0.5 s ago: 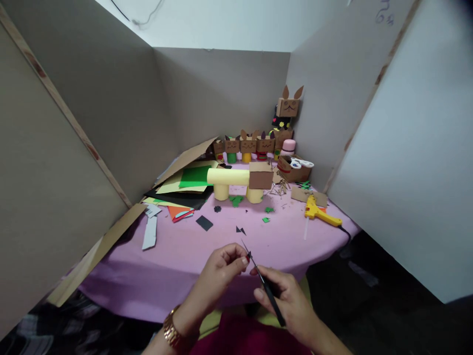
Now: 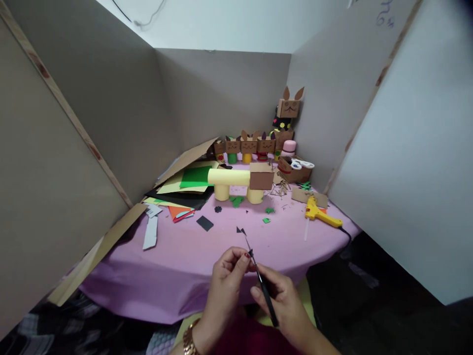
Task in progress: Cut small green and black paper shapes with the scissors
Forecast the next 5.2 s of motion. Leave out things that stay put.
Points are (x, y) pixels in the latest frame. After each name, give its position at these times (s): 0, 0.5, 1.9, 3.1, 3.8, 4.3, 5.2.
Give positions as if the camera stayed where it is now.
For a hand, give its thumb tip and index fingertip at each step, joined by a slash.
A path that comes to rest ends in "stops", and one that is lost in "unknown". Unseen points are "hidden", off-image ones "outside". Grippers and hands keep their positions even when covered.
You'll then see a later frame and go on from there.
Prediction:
black-handled scissors: (260, 276) (263, 277) (262, 278) (266, 255) stops
small black paper piece: (251, 253) (251, 254) (249, 255) (248, 248) (247, 246) (246, 242) (249, 246)
left hand: (251, 256)/(250, 263) (251, 255)/(248, 264) (250, 255)/(247, 264) (250, 248)/(248, 256) (249, 245)/(249, 255) (247, 242)/(249, 247) (249, 246)/(251, 252)
right hand: (251, 288)/(245, 268) (255, 291)/(250, 280) (253, 291)/(249, 279) (256, 267)/(254, 251) (275, 252)/(256, 255) (272, 251)/(252, 258) (260, 262)/(255, 249)

